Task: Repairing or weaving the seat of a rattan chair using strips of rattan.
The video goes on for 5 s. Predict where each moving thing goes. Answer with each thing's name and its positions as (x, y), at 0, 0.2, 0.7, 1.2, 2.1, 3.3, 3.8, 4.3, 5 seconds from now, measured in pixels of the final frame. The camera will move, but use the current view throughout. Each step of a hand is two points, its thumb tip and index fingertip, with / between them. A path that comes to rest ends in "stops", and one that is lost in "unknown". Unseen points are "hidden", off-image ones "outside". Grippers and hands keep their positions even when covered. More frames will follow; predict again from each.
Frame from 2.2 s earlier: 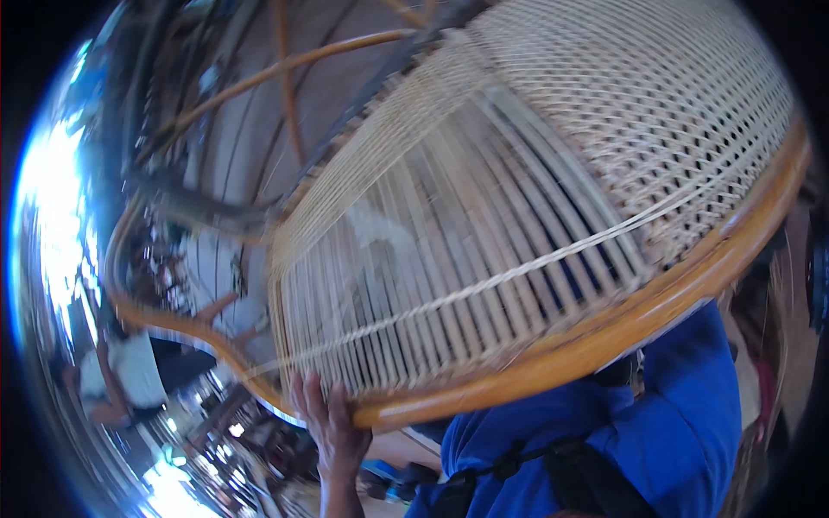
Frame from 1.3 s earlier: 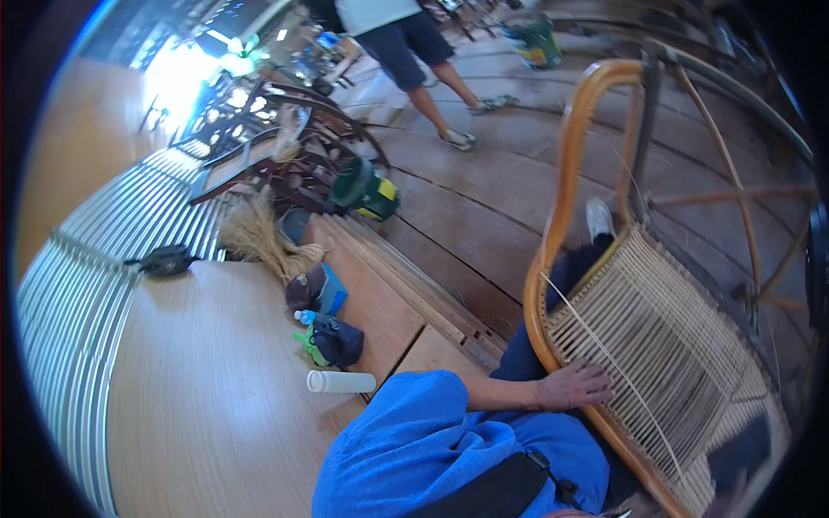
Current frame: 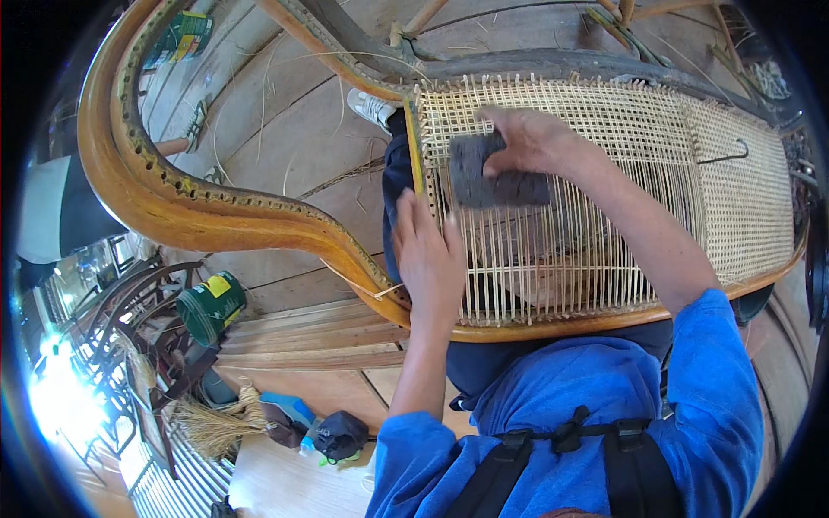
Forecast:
dark grey sponge: (496, 172) (496, 168) (566, 97) (620, 150) (684, 176) (673, 208) (786, 337) (736, 237) hidden
left hand: (452, 223)/(426, 199) (442, 177)/(410, 156) (442, 162)/(423, 146) (446, 170)/(423, 155) (444, 168)/(421, 154) (642, 329)/(655, 295) (622, 331)/(664, 310) (702, 299)/(758, 256) (656, 315)/(705, 284)
right hand: (491, 185)/(485, 129) (508, 197)/(495, 121) (582, 130)/(569, 92) (647, 158)/(630, 136) (687, 184)/(691, 156) (681, 218)/(690, 186) (788, 345)/(792, 335) (734, 240)/(751, 238) (722, 309)/(717, 303)

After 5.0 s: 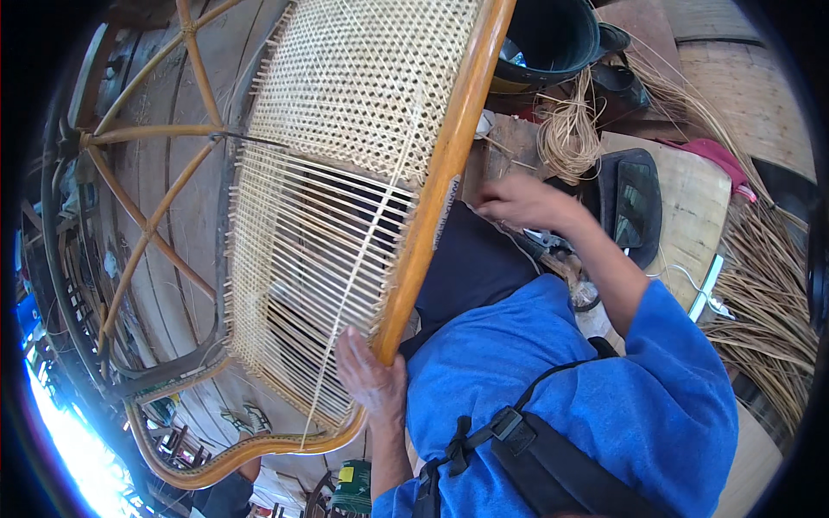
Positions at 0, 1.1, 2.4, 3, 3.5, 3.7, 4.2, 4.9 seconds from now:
long thin rattan strip: (516, 243) hidden (315, 286) (312, 265) (311, 272) (304, 284) (305, 343) (313, 352)
left hand: (386, 358)/(348, 330) (411, 368)/(380, 339) (303, 311)/(299, 306) (298, 320)/(303, 325) (299, 324)/(305, 329) (280, 354)/(288, 356) (293, 414)/(298, 415) (311, 425)/(315, 423)
right hand: (483, 205)/(481, 201) (439, 267)/(423, 267) (324, 269)/(333, 262) (332, 198)/(338, 193) (329, 207)/(334, 204) (331, 205)/(339, 195) (339, 221)/(350, 212) (367, 213)/(374, 206)

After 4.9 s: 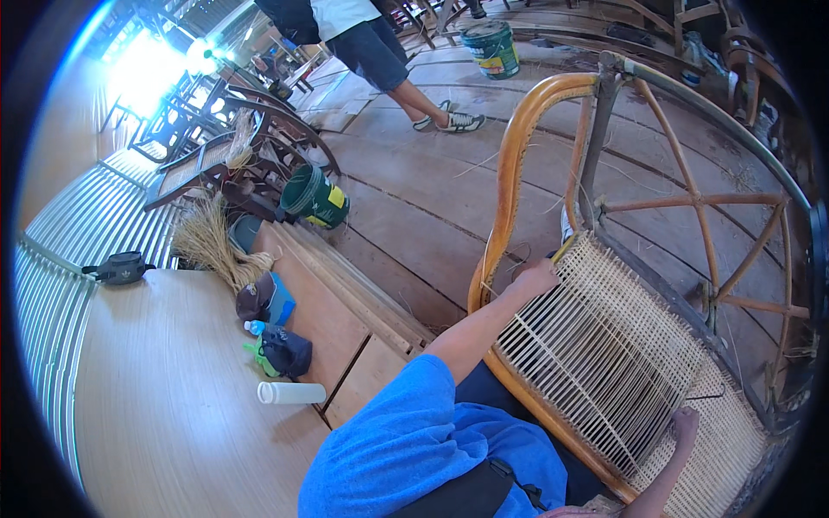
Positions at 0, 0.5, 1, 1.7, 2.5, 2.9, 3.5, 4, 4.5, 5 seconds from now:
long thin rattan strip: (624, 334) (627, 354) (630, 334) (652, 334) (688, 404) (680, 419) (682, 410) (669, 407) (669, 410) (659, 417)
left hand: (557, 281)/(550, 280) (559, 286)/(554, 285) (566, 263)/(559, 262) (580, 259)/(575, 261) (683, 387)/(689, 384) (679, 414)/(680, 417) (655, 388)/(650, 384) (633, 359)/(622, 364) (636, 361)/(626, 367) (646, 377)/(636, 384)
right hand: (676, 414)/(678, 422) (678, 427)/(677, 434) (682, 405)/(682, 414) (696, 394)/(695, 395) (694, 417)/(691, 417) (686, 422)/(682, 421) (698, 439)/(699, 439) (699, 446)/(696, 450) (695, 452)/(691, 457) (665, 417)/(657, 414)

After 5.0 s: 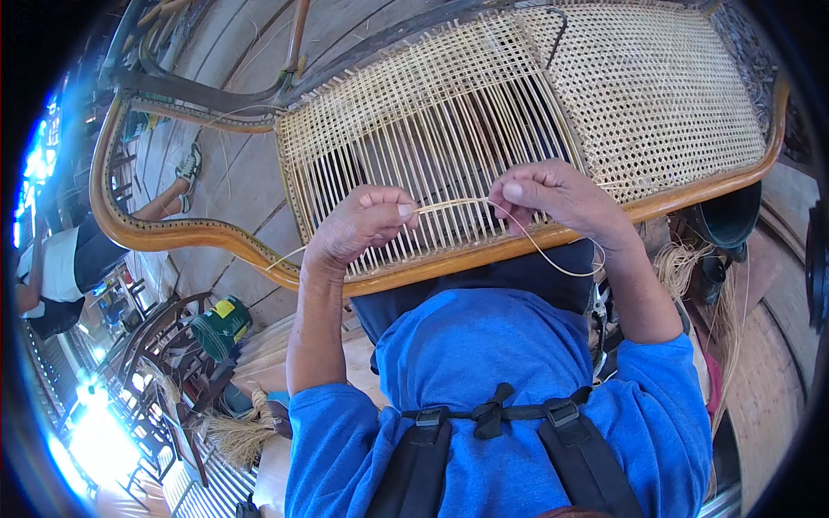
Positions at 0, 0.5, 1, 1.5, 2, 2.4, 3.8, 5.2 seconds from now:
long thin rattan strip: (499, 210) (463, 223) (478, 197) (558, 148) (577, 115) (584, 125) (575, 124) (559, 123)
left hand: (409, 208)/(412, 226) (423, 217)/(425, 227) (403, 203)/(399, 211) (548, 151)/(536, 155) (569, 124)/(560, 127) (570, 131)/(560, 140) (551, 133)/(547, 141) (535, 136)/(527, 141)
right hand: (503, 206)/(494, 207) (507, 231)/(497, 236) (571, 197)/(568, 195) (583, 147)/(578, 137) (590, 120)/(595, 127) (601, 127)/(608, 132) (596, 127)/(600, 131) (583, 122)/(587, 125)

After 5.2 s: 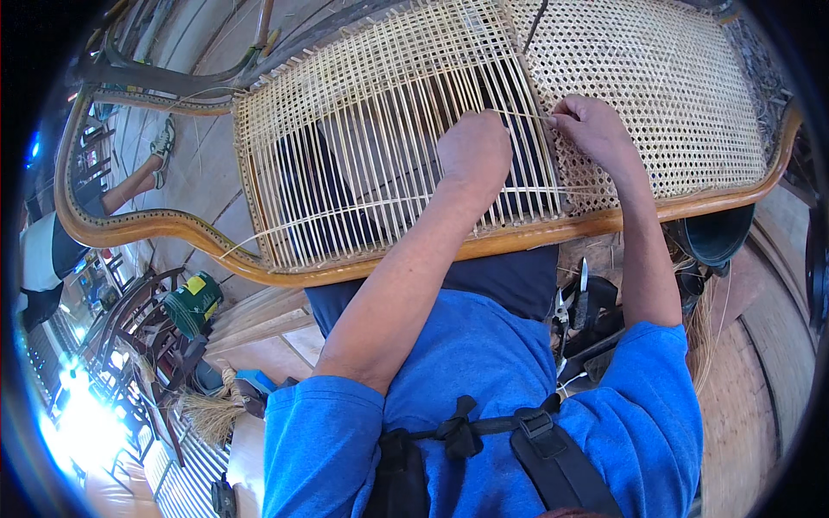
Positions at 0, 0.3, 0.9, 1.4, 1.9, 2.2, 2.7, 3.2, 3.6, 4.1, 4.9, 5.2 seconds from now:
long thin rattan strip: (526, 115) (524, 118) (513, 117) (510, 119) (507, 119) (498, 117) (498, 120) (489, 119) (483, 118) (481, 120) (386, 140) (302, 177)
left hand: (496, 129)/(487, 135) (491, 131)/(490, 139) (480, 130)/(478, 138) (467, 134)/(469, 143) (461, 141)/(461, 146) (453, 136)/(449, 141) (450, 144)/(449, 151) (439, 141)/(433, 148) (430, 139)/(429, 142) (429, 133)/(428, 128) (253, 192)/(254, 194) (247, 209)/(247, 202)
right hand: (555, 116)/(561, 120) (552, 118)/(559, 119) (544, 118)/(552, 118) (541, 117)/(549, 119) (546, 121)/(552, 122) (534, 115)/(542, 115) (544, 120)/(551, 121) (538, 118)/(548, 120) (532, 113)/(543, 116) (530, 114)/(543, 115) (563, 104)/(572, 91) (327, 171)/(337, 159)

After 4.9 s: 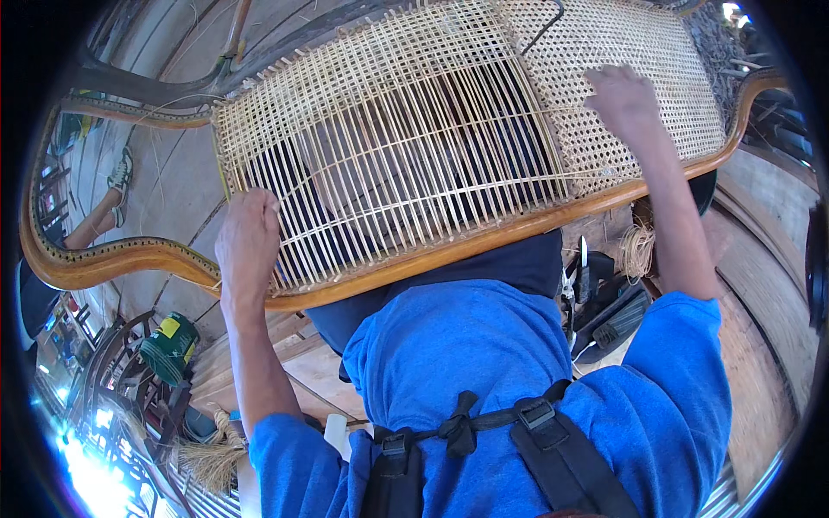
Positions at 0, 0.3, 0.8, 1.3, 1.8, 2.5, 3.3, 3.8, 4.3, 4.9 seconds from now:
long thin rattan strip: (421, 136) (354, 173) (449, 113) (473, 100) (541, 104) (534, 101) (518, 109) (444, 80) (424, 80) (379, 108)
left hand: (267, 202)/(266, 204) (285, 214)/(285, 206) (404, 120)/(398, 118) (465, 131)/(455, 133) (462, 107)/(452, 109) (450, 106)/(445, 110) (446, 110)/(440, 120) (338, 100)/(344, 110) (311, 107)/(317, 114) (232, 173)/(230, 178)
right hand: (579, 101)/(584, 89) (384, 166)/(384, 155) (480, 119)/(483, 114) (493, 105)/(494, 106) (614, 102)/(613, 95) (619, 107)/(618, 105) (607, 102)/(607, 107) (543, 63)/(556, 74) (525, 56)/(540, 62) (552, 71)/(566, 79)

